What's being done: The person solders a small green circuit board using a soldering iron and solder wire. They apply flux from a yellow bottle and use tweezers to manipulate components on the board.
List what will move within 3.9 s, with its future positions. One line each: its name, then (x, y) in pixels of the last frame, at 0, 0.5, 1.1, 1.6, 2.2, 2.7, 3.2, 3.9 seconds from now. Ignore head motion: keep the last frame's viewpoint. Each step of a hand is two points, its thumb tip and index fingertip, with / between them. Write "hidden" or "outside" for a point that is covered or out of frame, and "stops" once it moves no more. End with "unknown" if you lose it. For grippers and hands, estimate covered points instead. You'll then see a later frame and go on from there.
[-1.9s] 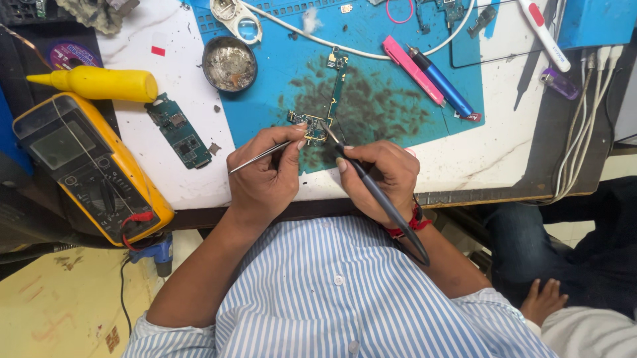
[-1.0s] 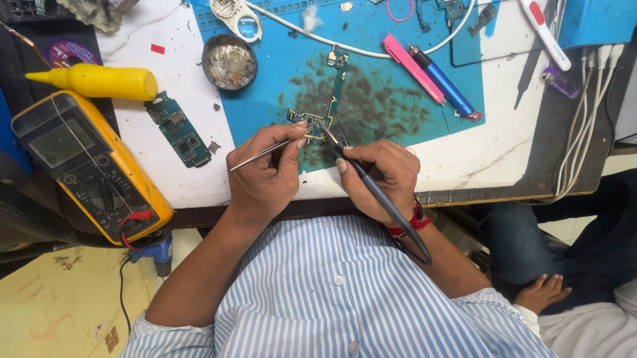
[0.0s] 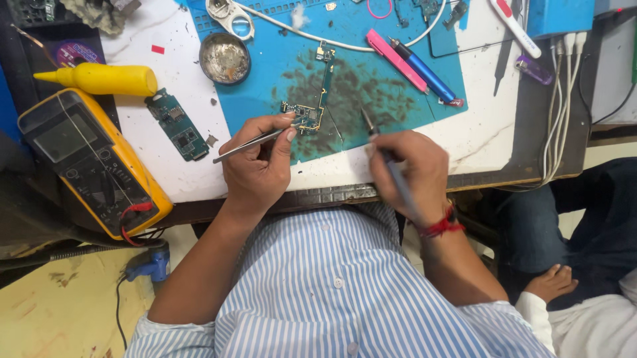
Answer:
black soldering iron: (393, 171) (347, 131) (356, 138) (368, 174) (361, 175) (359, 177) stops
metal tweezers: (252, 144) (238, 147) (240, 138) (258, 140) stops
left hand: (290, 127)/(285, 120) (273, 132)/(266, 127) (279, 125)/(275, 118) (292, 126)/(289, 118) stops
right hand: (374, 149)/(376, 142) (339, 115)/(320, 97) (322, 118)/(333, 87) (336, 149)/(346, 141) (335, 154)/(346, 146) (332, 157)/(344, 148) stops

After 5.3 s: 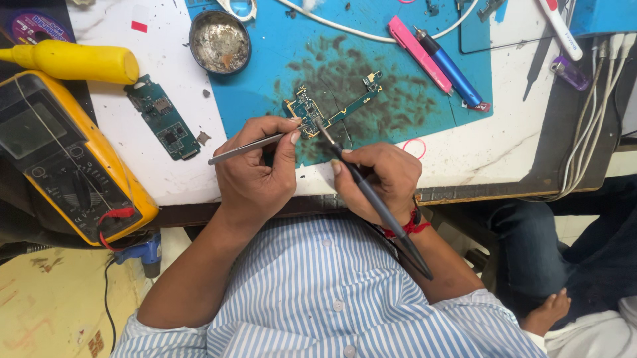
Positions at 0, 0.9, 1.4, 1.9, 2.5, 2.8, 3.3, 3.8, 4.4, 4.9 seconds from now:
black soldering iron: (365, 189) (366, 192) (363, 188) (377, 181) (351, 160) (366, 168) (371, 190) stops
left hand: (294, 130)/(290, 124) (294, 132)/(291, 124) (294, 132)/(291, 124) (296, 132)/(292, 125) (287, 129)/(283, 121) (283, 124)/(279, 117) (286, 125)/(282, 118) (291, 126)/(287, 121) stops
right hand: (336, 162)/(350, 153) (338, 167)/(350, 159) (333, 166)/(346, 155) (352, 151)/(364, 140) (330, 140)/(328, 115) (335, 166)/(356, 118) (338, 166)/(349, 158) stops

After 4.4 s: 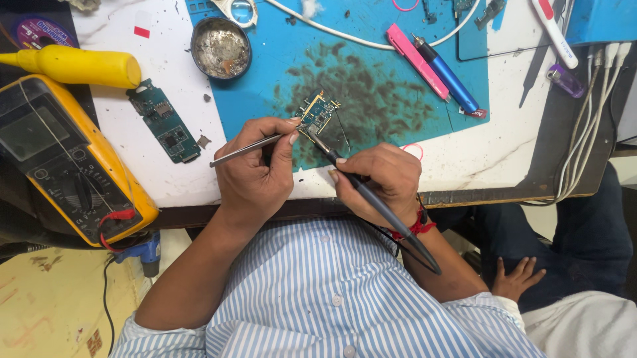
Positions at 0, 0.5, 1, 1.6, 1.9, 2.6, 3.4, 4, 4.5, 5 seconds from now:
black soldering iron: (365, 193) (367, 193) (367, 194) (366, 194) (369, 197) (386, 192) (362, 134) (365, 125) (393, 118) (371, 86)
metal tweezers: (249, 148) (248, 148) (249, 149) (247, 149) (247, 150) (247, 148) (234, 149) hidden hidden hidden
L-shaped green circuit board: (317, 123) (317, 123) (317, 124) (316, 124) (316, 125) (316, 125) (318, 119) (312, 111) (331, 103) (301, 62)
left hand: (292, 132)/(288, 127) (293, 132)/(287, 127) (291, 132)/(286, 127) (290, 133)/(286, 128) (290, 133)/(286, 128) (291, 132)/(286, 127) (276, 137)/(265, 125) (328, 281)/(349, 325) (305, 304)/(337, 328) (257, 310)/(301, 322)
right hand: (336, 174)/(344, 166) (337, 171)/(346, 162) (336, 171)/(347, 163) (337, 173)/(345, 165) (338, 174)/(346, 164) (350, 164)/(356, 146) (334, 127)/(340, 86) (332, 113)/(348, 75) (355, 102)/(372, 65) (334, 57)/(355, 24)

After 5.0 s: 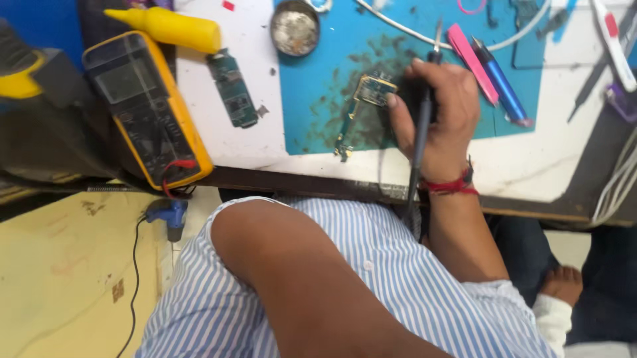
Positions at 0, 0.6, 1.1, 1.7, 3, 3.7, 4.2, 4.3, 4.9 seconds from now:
black soldering iron: (424, 119) (429, 146) (443, 162) (424, 192) stops
metal tweezers: hidden hidden hidden (308, 165) (321, 156) stops
L-shaped green circuit board: (368, 96) (376, 130) (371, 138) stops
left hand: (340, 268)/(365, 292) (354, 313)/(390, 308) (338, 180)/(323, 170) (354, 143)/(350, 124) (357, 142)/(354, 137) stops
right hand: (394, 95)/(416, 71) (399, 128)/(418, 100) (421, 143)/(430, 108) (392, 171)/(399, 159) stops

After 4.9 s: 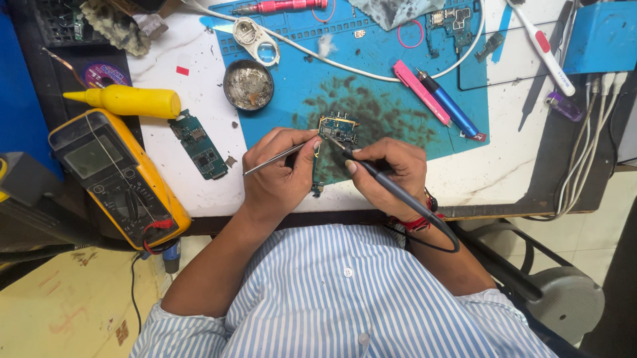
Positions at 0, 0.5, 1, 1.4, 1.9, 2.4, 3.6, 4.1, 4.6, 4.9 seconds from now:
black soldering iron: (386, 182) (387, 183) (386, 182) (387, 183) (387, 182) (374, 166) (383, 169) (394, 185) (388, 185) (389, 185)
right hand: (351, 163)/(358, 154) (353, 162)/(360, 155) (353, 163)/(360, 157) (353, 164)/(359, 158) (353, 166)/(357, 159) (350, 152)/(360, 117) (357, 151)/(378, 112) (360, 161)/(370, 158) (354, 165)/(361, 158) (353, 162)/(362, 157)

